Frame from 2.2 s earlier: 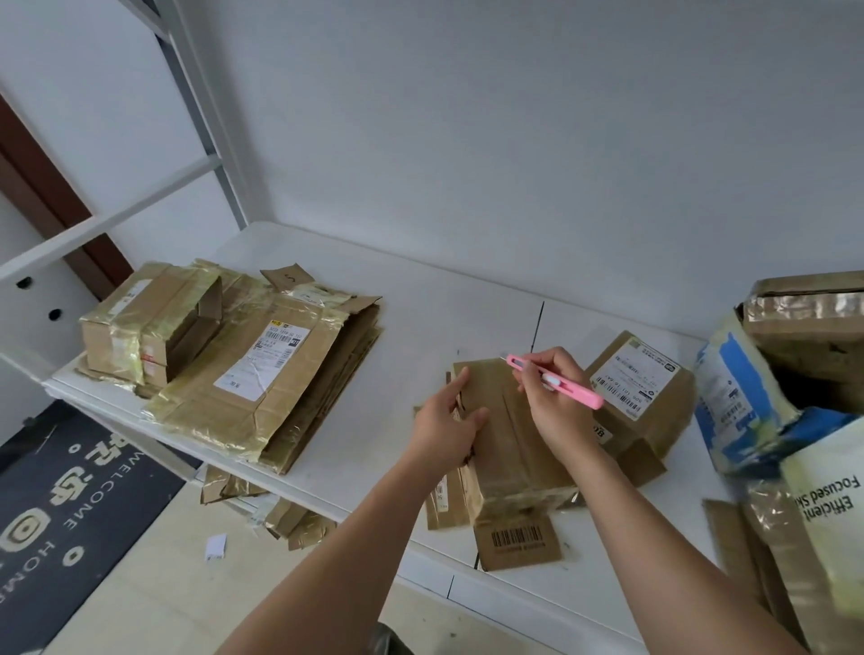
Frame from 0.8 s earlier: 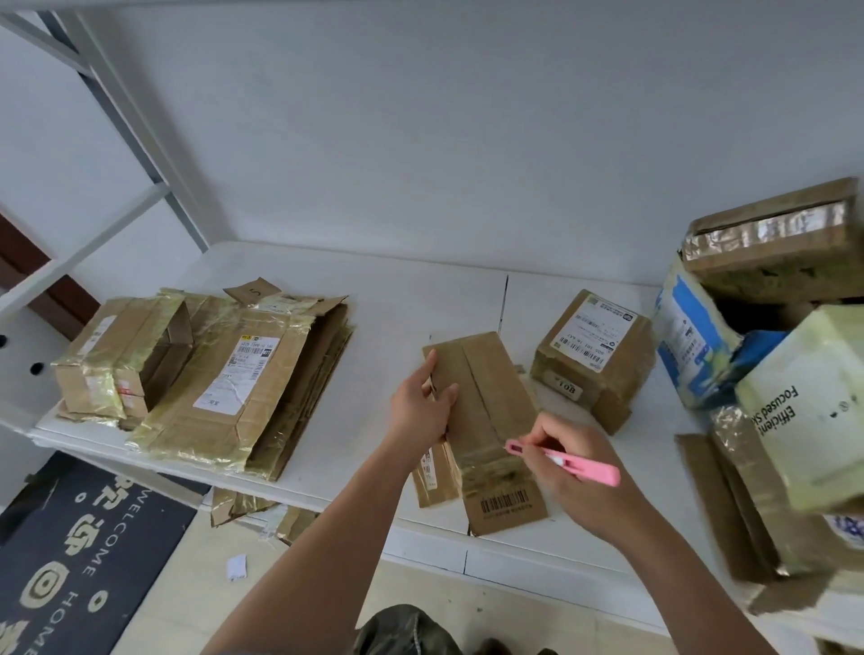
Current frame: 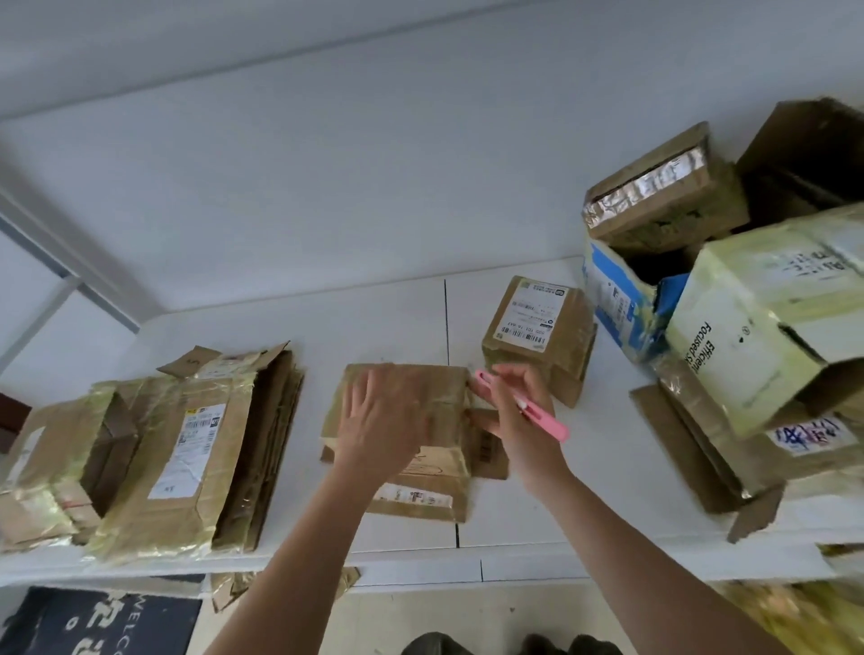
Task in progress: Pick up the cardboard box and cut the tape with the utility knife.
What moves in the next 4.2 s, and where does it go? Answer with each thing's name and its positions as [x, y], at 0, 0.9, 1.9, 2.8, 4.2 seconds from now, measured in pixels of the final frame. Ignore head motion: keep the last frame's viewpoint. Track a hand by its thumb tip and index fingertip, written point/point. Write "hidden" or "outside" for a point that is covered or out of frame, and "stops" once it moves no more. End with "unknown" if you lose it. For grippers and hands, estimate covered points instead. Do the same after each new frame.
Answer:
cardboard box with cartoon print: [412, 429] [406, 431] [406, 432] [402, 457] [415, 459]
pink utility knife: [522, 405] [515, 412] [527, 465] [518, 414] [540, 437]
left hand: [427, 405]/[417, 367] [437, 442]/[427, 373] [437, 443]/[426, 376] [432, 417]/[339, 387] [453, 468]/[434, 388]
right hand: [491, 377]/[492, 373] [488, 386]/[479, 383] [487, 440]/[485, 450] [491, 386]/[484, 382] [505, 423]/[498, 429]

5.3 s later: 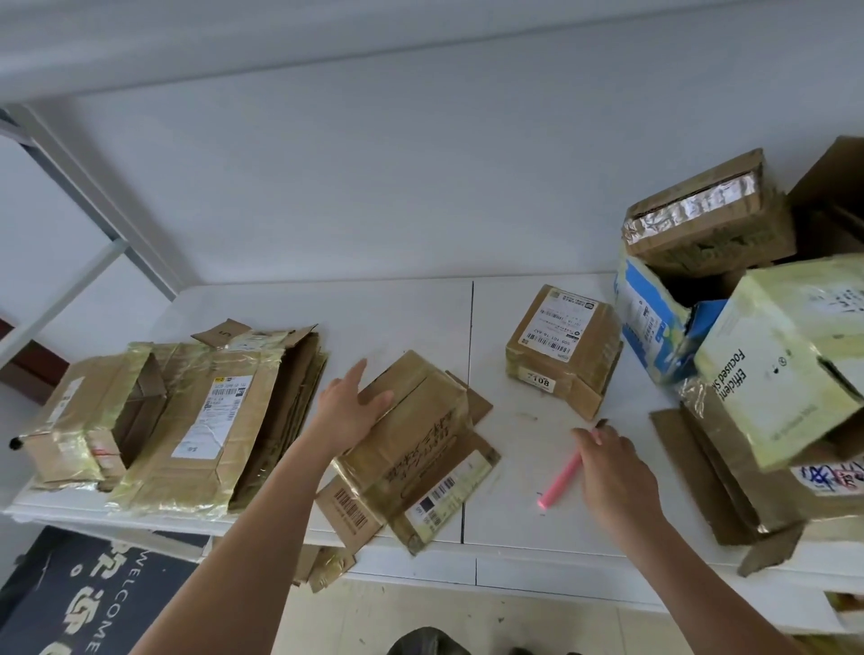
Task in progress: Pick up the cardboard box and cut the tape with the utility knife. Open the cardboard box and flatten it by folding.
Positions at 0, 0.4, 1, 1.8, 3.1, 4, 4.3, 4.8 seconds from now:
cardboard box with cartoon print: [405, 446] [396, 424] [394, 389] [406, 387] [375, 406] [379, 410] [390, 399] [385, 403]
pink utility knife: [567, 470] [578, 449] stops
left hand: [393, 389]/[366, 361] [384, 388]/[364, 395] [380, 402]/[359, 364] [385, 391]/[366, 355] [360, 410]/[351, 388] [362, 408]/[341, 383] [364, 408]/[339, 382] [375, 401]/[333, 370]
right hand: [582, 465]/[573, 428] [416, 402]/[459, 342] [381, 389]/[427, 319] [411, 391]/[447, 318] [368, 407]/[407, 375] [381, 402]/[402, 383] [441, 386]/[439, 389] [417, 398]/[417, 387]

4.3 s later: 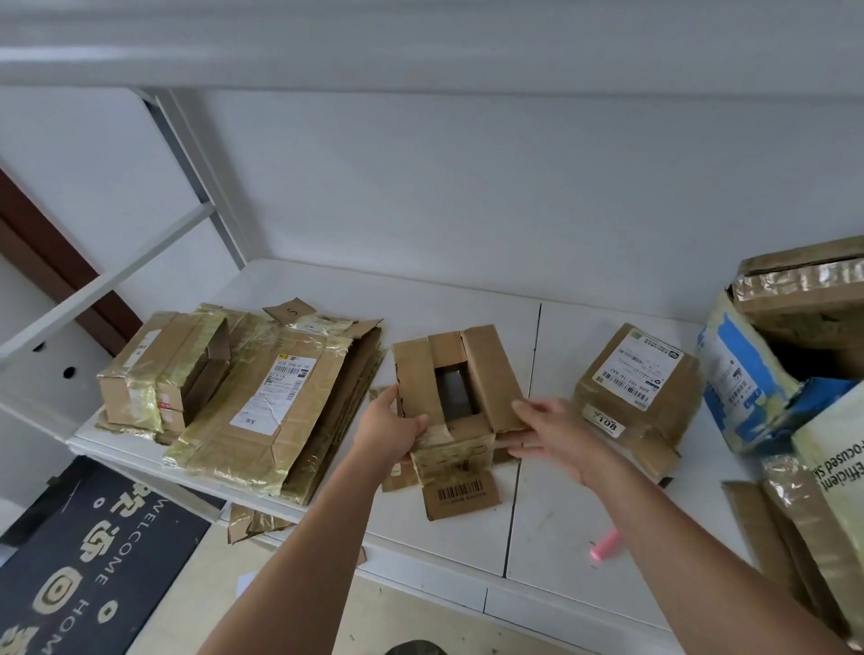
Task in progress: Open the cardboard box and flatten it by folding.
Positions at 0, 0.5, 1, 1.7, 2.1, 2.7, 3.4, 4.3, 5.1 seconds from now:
cardboard box with cartoon print: [452, 412] [449, 415] [455, 415] [492, 405] [512, 401] [528, 402] [516, 369] [486, 467] [474, 461]
left hand: [426, 416]/[402, 383] [440, 411]/[401, 371] [450, 425]/[417, 376] [435, 440]/[439, 357] [456, 397]/[454, 362] [467, 347]/[472, 330] [407, 370]/[405, 321] [422, 458]/[395, 453] [418, 467]/[418, 430]
right hand: [509, 409]/[503, 412] [483, 417]/[483, 406] [488, 430]/[490, 414] [520, 378]/[567, 319] [523, 398]/[540, 362] [532, 385]/[566, 326] [612, 366]/[600, 309] [558, 478]/[579, 499] [482, 492]/[483, 449]

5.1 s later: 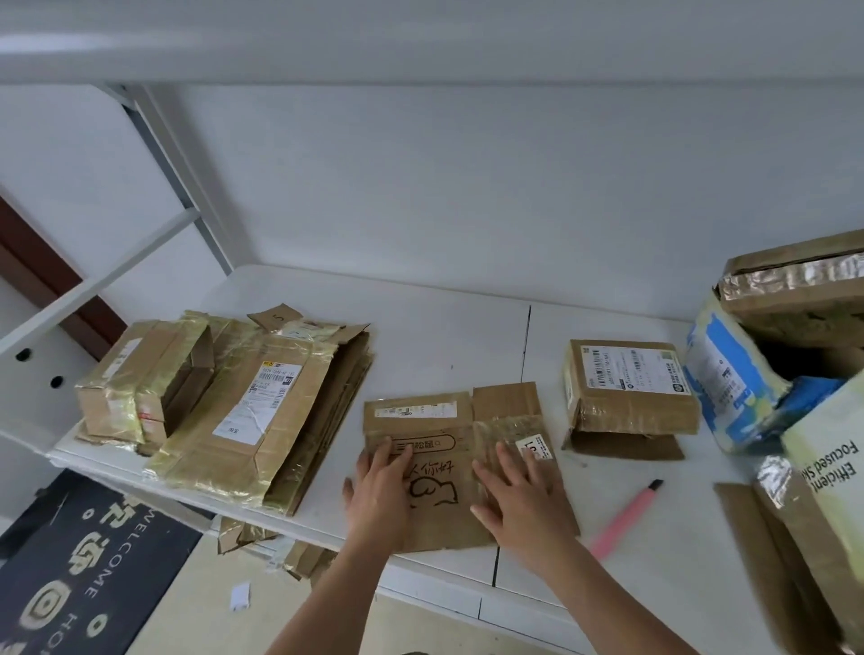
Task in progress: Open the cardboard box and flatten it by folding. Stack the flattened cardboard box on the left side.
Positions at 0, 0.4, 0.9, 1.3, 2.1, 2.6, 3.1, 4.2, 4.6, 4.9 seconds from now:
cardboard box with cartoon print: [462, 466] [460, 466] [376, 364] [237, 384] [251, 399] [261, 399] [232, 391] [257, 391] stops
pink utility knife: [625, 519] [625, 519] [625, 519] [625, 519] [625, 519] [625, 519] [625, 519] [625, 519] [625, 519] [609, 537]
small cardboard box with white shipping label: [630, 392] [630, 392] [630, 392] [630, 392] [630, 392] [630, 392] [630, 392] [500, 432] [470, 442] [496, 461]
left hand: [405, 474]/[405, 436] [383, 450]/[376, 422] [305, 380]/[301, 371] [214, 436]/[141, 440] [269, 462]/[267, 411] [261, 468]/[277, 404] [301, 385]/[312, 366] [473, 449]/[455, 418] [463, 374]/[437, 390] [486, 437]/[476, 421]
right hand: [470, 497]/[471, 454] [474, 506]/[477, 449] [412, 409]/[471, 358] [296, 403]/[309, 359] [291, 437]/[308, 398] [294, 441]/[308, 394] [393, 422]/[382, 412] [533, 441]/[571, 374] [582, 456]/[550, 428] [638, 518]/[624, 511]

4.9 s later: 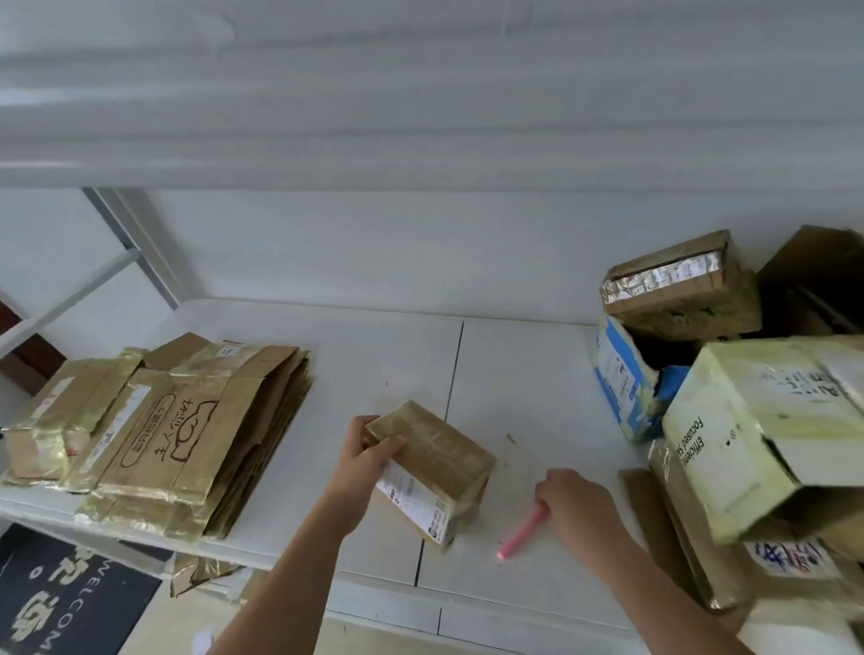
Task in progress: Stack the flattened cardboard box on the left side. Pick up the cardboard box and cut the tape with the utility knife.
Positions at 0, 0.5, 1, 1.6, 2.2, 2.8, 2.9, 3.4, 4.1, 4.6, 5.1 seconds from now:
pink utility knife: [524, 529] [499, 412] [430, 422] [443, 459] [536, 518] [595, 481] [587, 475] [555, 480] [564, 518] [544, 462] [570, 486]
small cardboard box with white shipping label: [429, 470] [424, 480] [427, 484] [417, 482] [426, 479] [437, 466] [436, 465] [437, 457] [435, 459] [450, 468] [449, 477]
left hand: [402, 444]/[395, 431] [384, 460]/[379, 442] [380, 459]/[365, 450] [377, 457]/[360, 456] [379, 454]/[361, 455] [453, 474]/[439, 420] [457, 486]/[436, 417] [466, 469]/[434, 414] [468, 470]/[434, 415] [468, 474]/[451, 431] [470, 486]/[448, 426]
right hand: [550, 509]/[540, 505] [460, 404]/[459, 405] [397, 421]/[399, 428] [410, 460]/[415, 466] [484, 516]/[489, 521] [559, 460]/[552, 469] [553, 451]/[543, 456] [519, 446]/[517, 459] [521, 489]/[524, 502] [515, 431]/[519, 440] [536, 452]/[537, 456]

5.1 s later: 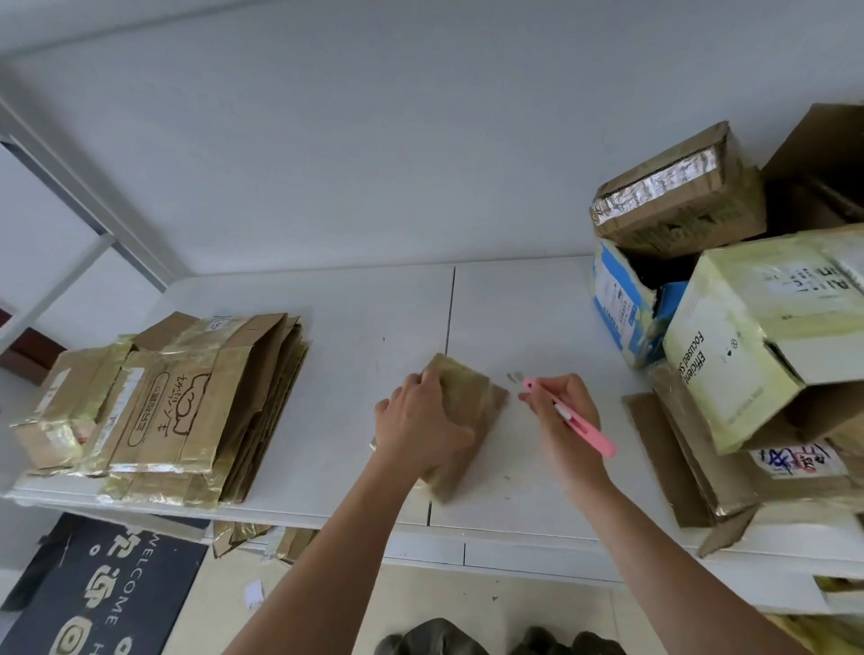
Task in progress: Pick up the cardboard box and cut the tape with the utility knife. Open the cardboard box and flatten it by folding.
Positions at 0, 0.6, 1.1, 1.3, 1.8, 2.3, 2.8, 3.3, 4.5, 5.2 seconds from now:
pink utility knife: [568, 416] [543, 388] [551, 395] [563, 416] [596, 432] [541, 435] stops
small cardboard box with white shipping label: [452, 423] [442, 415] [443, 416] [446, 417] [442, 416] [411, 421] [398, 422] [405, 423] [416, 421] [456, 394]
left hand: [469, 427]/[442, 373] [472, 420]/[455, 371] [470, 427]/[460, 378] [471, 429]/[463, 380] [443, 383]/[427, 359] [393, 405]/[386, 408] [381, 416]/[381, 422] [384, 409]/[384, 419] [400, 409]/[394, 391] [402, 378]/[428, 371]
right hand: [533, 387]/[533, 391] [505, 372]/[505, 381] [510, 386]/[518, 399] [518, 404]/[523, 414] [562, 396]/[559, 402] [467, 405]/[459, 374] [379, 419]/[412, 381] [409, 409]/[425, 399] [429, 433]/[438, 385] [479, 377]/[496, 308]

